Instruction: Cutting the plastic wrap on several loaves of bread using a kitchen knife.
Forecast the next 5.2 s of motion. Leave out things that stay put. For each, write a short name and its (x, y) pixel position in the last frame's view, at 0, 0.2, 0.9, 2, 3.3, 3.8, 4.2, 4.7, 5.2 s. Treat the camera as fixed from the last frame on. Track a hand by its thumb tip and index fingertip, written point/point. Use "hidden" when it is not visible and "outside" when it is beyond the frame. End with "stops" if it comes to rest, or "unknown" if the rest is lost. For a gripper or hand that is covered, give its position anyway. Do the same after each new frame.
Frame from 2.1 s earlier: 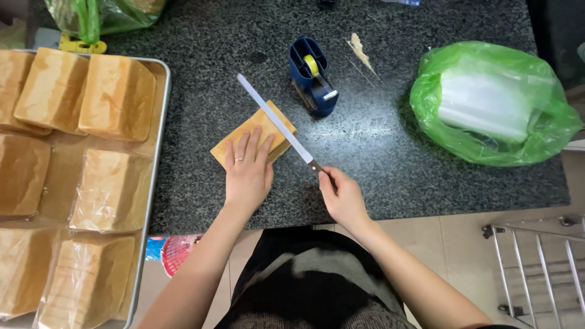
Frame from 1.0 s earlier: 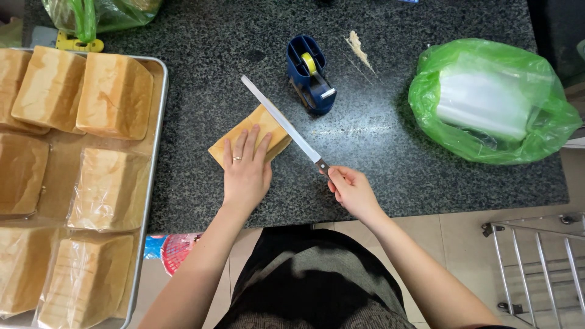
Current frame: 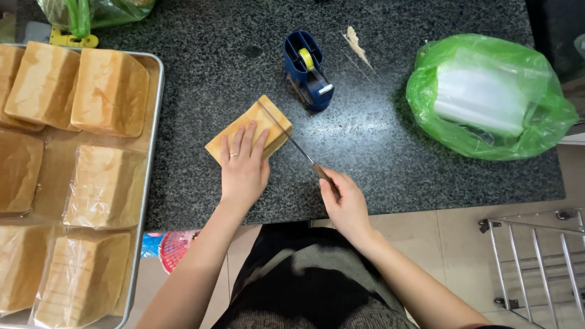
long bread knife with wooden handle: (299, 148) (300, 149) (309, 154) (317, 153) (322, 152) (304, 135) (332, 161) (307, 133) (329, 152)
left hand: (265, 159)/(267, 130) (266, 159)/(268, 130) (251, 170)/(241, 155) (255, 176)/(240, 163) (258, 174)/(240, 161) (258, 173)/(240, 161) (259, 172)/(241, 160) stops
right hand: (322, 183)/(320, 171) (322, 187)/(321, 171) (333, 191)/(328, 176) (340, 181)/(333, 181) (344, 178)/(338, 180) (319, 149)/(313, 152) (363, 191)/(354, 199) (326, 147)/(319, 150) (357, 182)/(352, 178)

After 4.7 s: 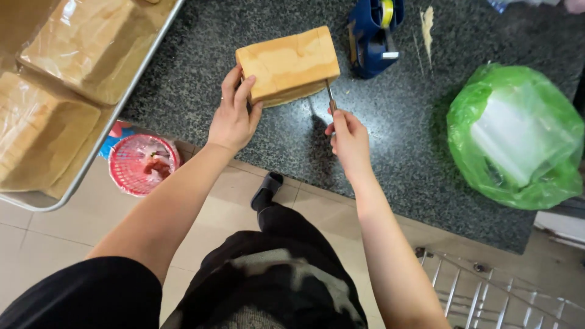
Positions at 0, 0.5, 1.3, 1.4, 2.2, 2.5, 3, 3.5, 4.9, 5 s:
long bread knife with wooden handle: (328, 89) (335, 121) (332, 126) (332, 118) (332, 120) (327, 95) (331, 111) (329, 97) stops
right hand: (339, 112)/(329, 113) (349, 161)/(342, 157) (346, 174)/(340, 166) (344, 160)/(338, 153) (343, 157)/(333, 155) (334, 106)/(329, 103) (344, 150)/(338, 145) (338, 121)/(331, 121) (338, 111)/(330, 111) (334, 101)/(327, 100)

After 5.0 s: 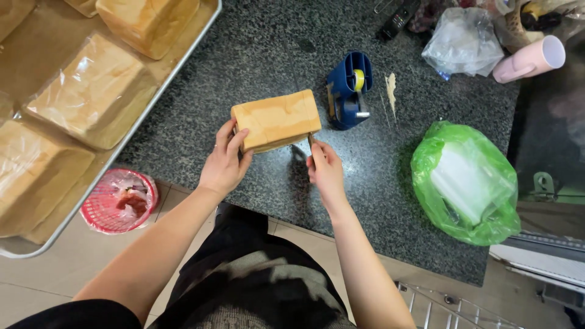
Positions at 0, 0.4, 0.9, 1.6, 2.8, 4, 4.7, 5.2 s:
long bread knife with wooden handle: (310, 137) (314, 155) (310, 138) (312, 150) (309, 138) (315, 154) (311, 139) (312, 143)
right hand: (316, 144)/(309, 143) (326, 188)/(320, 184) (315, 145)/(311, 144) (325, 179)/(315, 178) (314, 151)/(309, 160) (324, 181)/(316, 188) (317, 158)/(310, 167) (321, 166)/(314, 176)

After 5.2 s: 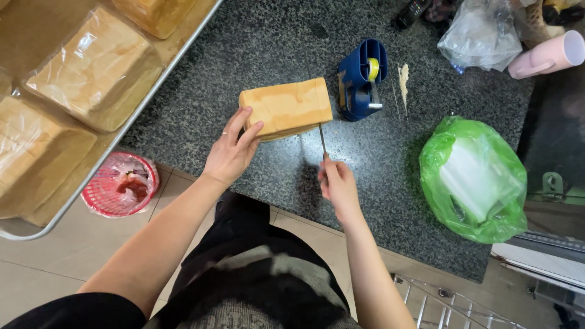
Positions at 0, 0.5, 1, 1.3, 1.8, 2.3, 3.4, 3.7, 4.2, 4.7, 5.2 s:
long bread knife with wooden handle: (322, 133) (324, 145) (322, 125) (324, 148) (321, 126) (324, 144) (322, 126) (323, 129) (323, 132) (322, 141) (320, 128)
right hand: (329, 158)/(322, 167) (333, 171)/(324, 180) (325, 137)/(318, 146) (333, 180)/(325, 185) (326, 138)/(318, 147) (331, 171)/(323, 179) (327, 141)/(320, 148) (329, 149)/(320, 157) (329, 155)/(322, 163) (328, 167)/(321, 173) (326, 147)/(320, 155)

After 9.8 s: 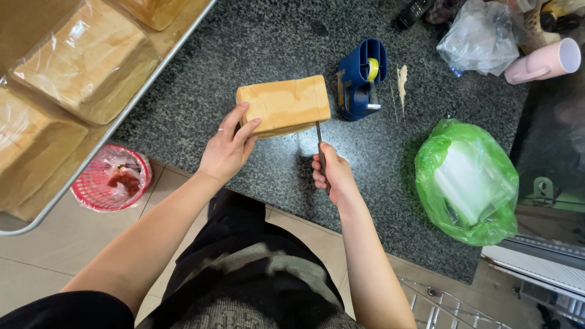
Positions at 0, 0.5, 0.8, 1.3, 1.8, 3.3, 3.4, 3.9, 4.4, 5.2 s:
long bread knife with wooden handle: (318, 128) (318, 128) (318, 128) (318, 128) (318, 128) (309, 136) (309, 126) (306, 125) (305, 119) (305, 133)
left hand: (254, 134)/(259, 118) (254, 134)/(259, 118) (255, 134)/(260, 118) (255, 135)/(260, 118) (255, 135)/(260, 118) (297, 117)/(309, 78) (297, 118)/(309, 77) (298, 114)/(307, 90) (296, 114)/(307, 90) (293, 114)/(305, 91)
right hand: (322, 141)/(316, 157) (322, 140)/(316, 157) (322, 140)/(316, 156) (322, 141)/(315, 157) (323, 138)/(315, 154) (310, 179)/(316, 164) (308, 164)/(314, 150) (310, 175)/(309, 153) (307, 162)/(308, 135) (312, 184)/(310, 159)

